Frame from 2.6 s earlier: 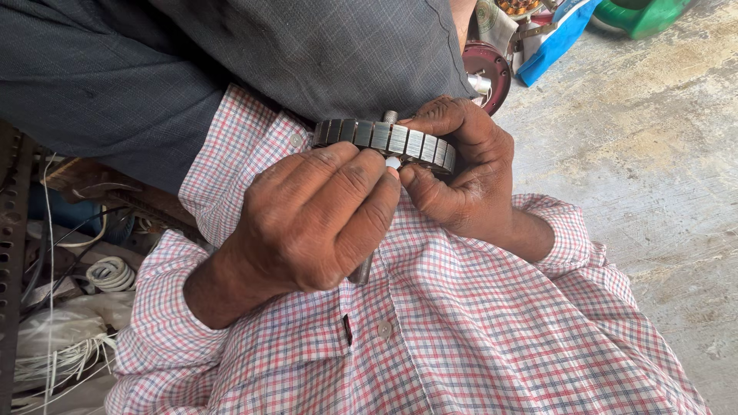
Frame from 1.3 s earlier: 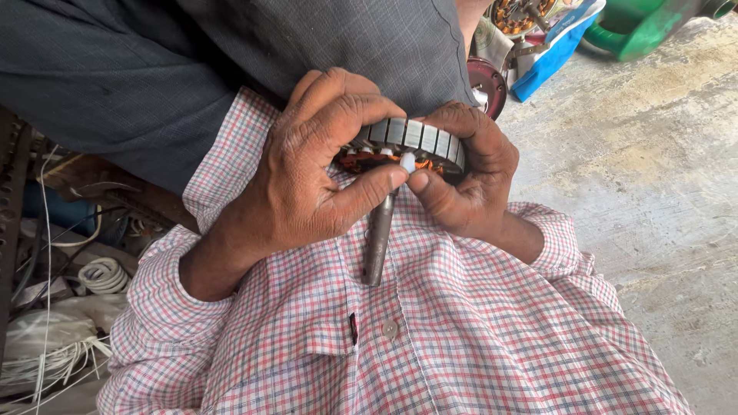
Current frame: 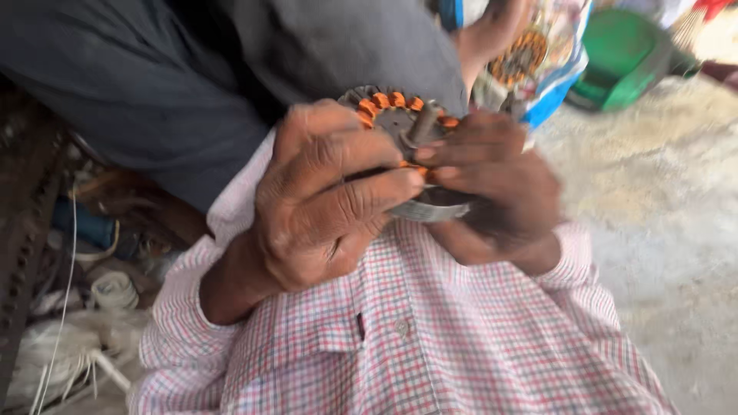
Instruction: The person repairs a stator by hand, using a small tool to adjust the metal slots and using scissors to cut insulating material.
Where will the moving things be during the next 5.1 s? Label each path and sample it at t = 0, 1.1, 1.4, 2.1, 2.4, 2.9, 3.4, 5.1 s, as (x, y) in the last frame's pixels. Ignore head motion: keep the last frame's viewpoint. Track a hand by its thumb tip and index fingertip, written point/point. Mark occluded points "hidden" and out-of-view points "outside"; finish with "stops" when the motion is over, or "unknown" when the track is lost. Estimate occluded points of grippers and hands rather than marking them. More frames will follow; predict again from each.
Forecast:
copper-wound stator with steel shaft: (404, 148) (412, 140) (398, 106) (400, 131) (395, 123) (400, 130) (406, 148) (395, 163)
left hand: (413, 205)/(412, 182) (404, 181)/(388, 148) (374, 124)/(388, 109) (390, 154)/(399, 155) (385, 145)/(395, 148) (387, 144)/(403, 151) (401, 184)/(394, 154) unknown
right hand: (428, 206)/(452, 170) (435, 187)/(465, 124) (406, 157)/(414, 77) (394, 177)/(408, 100) (435, 153)/(424, 105) (424, 160)/(428, 118) (454, 153)/(436, 113) outside

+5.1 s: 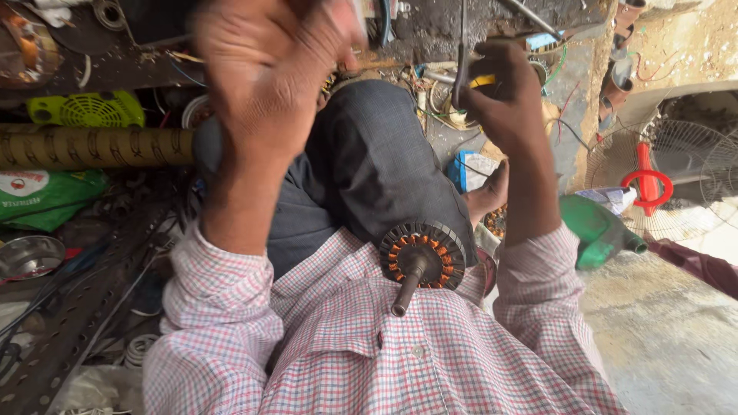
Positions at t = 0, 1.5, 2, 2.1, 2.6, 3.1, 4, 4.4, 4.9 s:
grey-handled metal scissors: (462, 58) (469, 138) (481, 130) (501, 125) (514, 130) (478, 148) (486, 136) (476, 143) (484, 141)
small white insulation piece: hidden (468, 78) (472, 110) (460, 94) (455, 89) (469, 85) (477, 87) (474, 72) (480, 92)
right hand: (458, 94)/(481, 52) (432, 204)/(443, 141) (443, 185)/(457, 126) (453, 170)/(472, 120) (463, 179)/(484, 134) (460, 222)/(447, 158) (457, 207)/(455, 145) (456, 212)/(452, 150) (452, 207)/(458, 146)

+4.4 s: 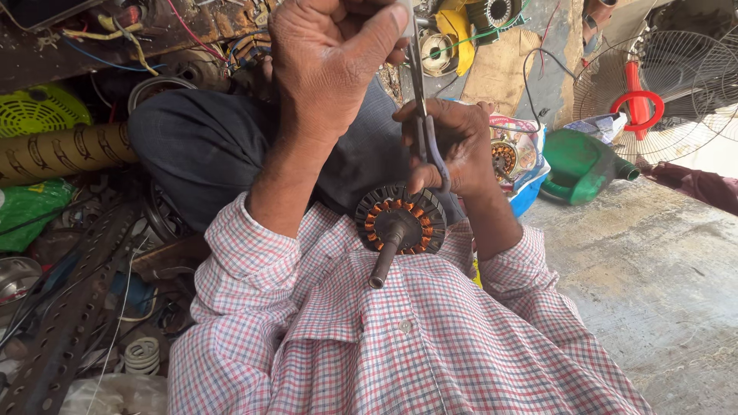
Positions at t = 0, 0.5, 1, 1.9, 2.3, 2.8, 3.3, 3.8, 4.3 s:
grey-handled metal scissors: (421, 106) (430, 102) (443, 94) (426, 109) (426, 110) (438, 23) outside outside outside
small white insulation piece: (407, 16) (419, 40) (422, 79) (409, 57) (405, 58) (360, 58) (333, 96) (388, 119) (380, 140)
left hand: (397, 13)/(393, 6) (412, 37)/(409, 29) (411, 64)/(410, 53) (403, 50)/(386, 4) (400, 53)/(381, 13) (356, 60)/(358, 38) (326, 98)/(323, 80) (379, 116)/(383, 105) (376, 142)/(369, 109)
right hand: (414, 187)/(405, 113) (411, 181)/(412, 107) (414, 153)/(426, 91) (397, 177)/(413, 110) (399, 176)/(418, 116) (398, 74)/(448, 6) outside (395, 125)/(394, 105) (386, 150)/(381, 133)

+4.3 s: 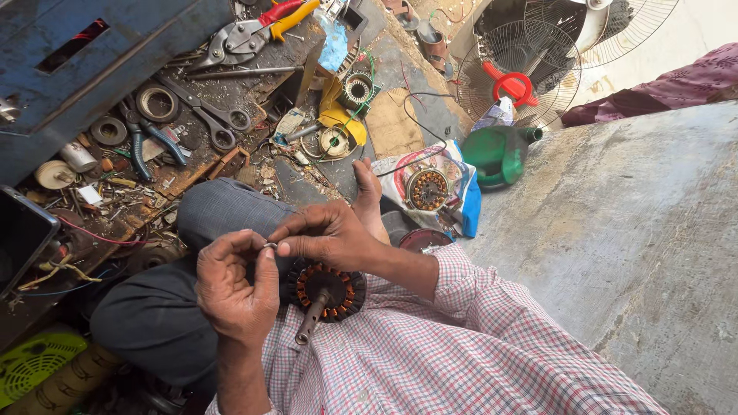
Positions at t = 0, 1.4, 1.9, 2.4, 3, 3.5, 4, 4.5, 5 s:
copper-wound stator with steel shaft: (327, 288) (339, 283) (335, 271) stops
small white insulation piece: (272, 246) hidden hidden (308, 269) (312, 269) (312, 267) (309, 268) (306, 268) (317, 273)
left hand: (268, 249)/(245, 231) (322, 278)/(324, 273) (362, 317)/(358, 309) (310, 276)/(305, 269) (316, 276)/(312, 272) (319, 269)/(313, 269) (316, 273)/(315, 278) (311, 271)/(308, 276) (325, 278)/(321, 295)
right hand: (284, 250)/(275, 238) (306, 241)/(296, 218) (333, 285)/(321, 251) (335, 272)/(327, 254) (332, 277)/(327, 255) (331, 278)/(326, 257) (329, 276)/(325, 259) (330, 277)/(326, 261) (335, 272)/(330, 258)

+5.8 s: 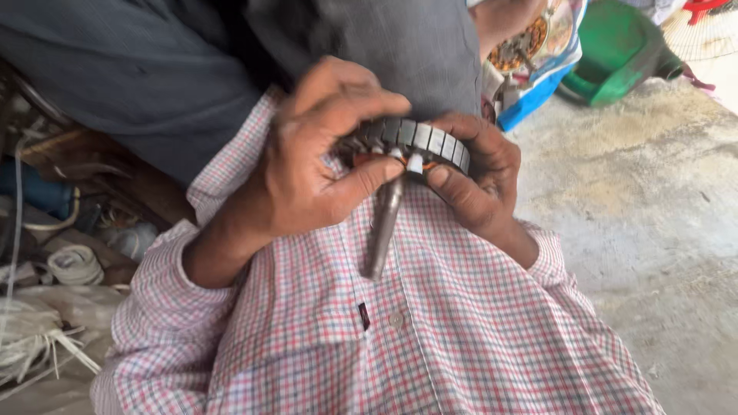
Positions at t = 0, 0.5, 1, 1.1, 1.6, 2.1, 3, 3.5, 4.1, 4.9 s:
copper-wound stator with steel shaft: (405, 150) (411, 148) (409, 143) (413, 138) (412, 127) (422, 121) (420, 127) (419, 139) (415, 152) (414, 125)
left hand: (400, 161)/(402, 100) (417, 160)/(416, 110) (409, 140)/(411, 108) (411, 135)/(414, 105) (407, 131)/(422, 126) (425, 105)/(425, 90) (440, 131)/(419, 119) (407, 153)/(422, 135) (405, 159)/(415, 159) (369, 173)/(391, 153)
right hand: (436, 175)/(432, 132) (430, 165)/(440, 121) (431, 150)/(432, 122) (436, 145)/(435, 121) (414, 150)/(428, 102) (431, 132)/(437, 85) (426, 144)/(437, 93) (422, 163)/(431, 92) (432, 169)/(430, 130) (436, 159)/(442, 96)

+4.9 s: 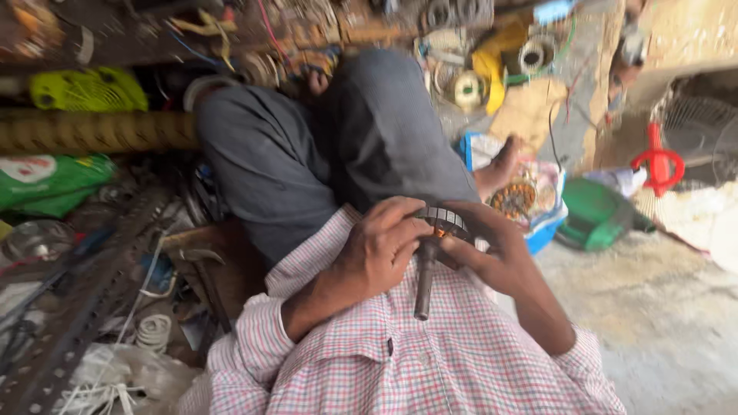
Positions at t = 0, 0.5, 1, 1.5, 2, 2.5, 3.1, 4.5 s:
copper-wound stator with steel shaft: (436, 233) (424, 257) stops
grey-handled metal scissors: hidden outside (473, 43) (459, 156) (466, 151) (470, 153) (513, 143) (490, 151)
small white insulation piece: hidden hidden hidden (449, 100) (460, 103) (463, 118) (453, 92) (481, 123)
right hand: (450, 245)/(452, 212) (446, 37)/(451, 27) (476, 75)/(507, 25) (441, 217)/(452, 151) (440, 208)/(463, 154) (444, 199)/(465, 159) (468, 189)/(493, 144) (454, 201)/(472, 150)

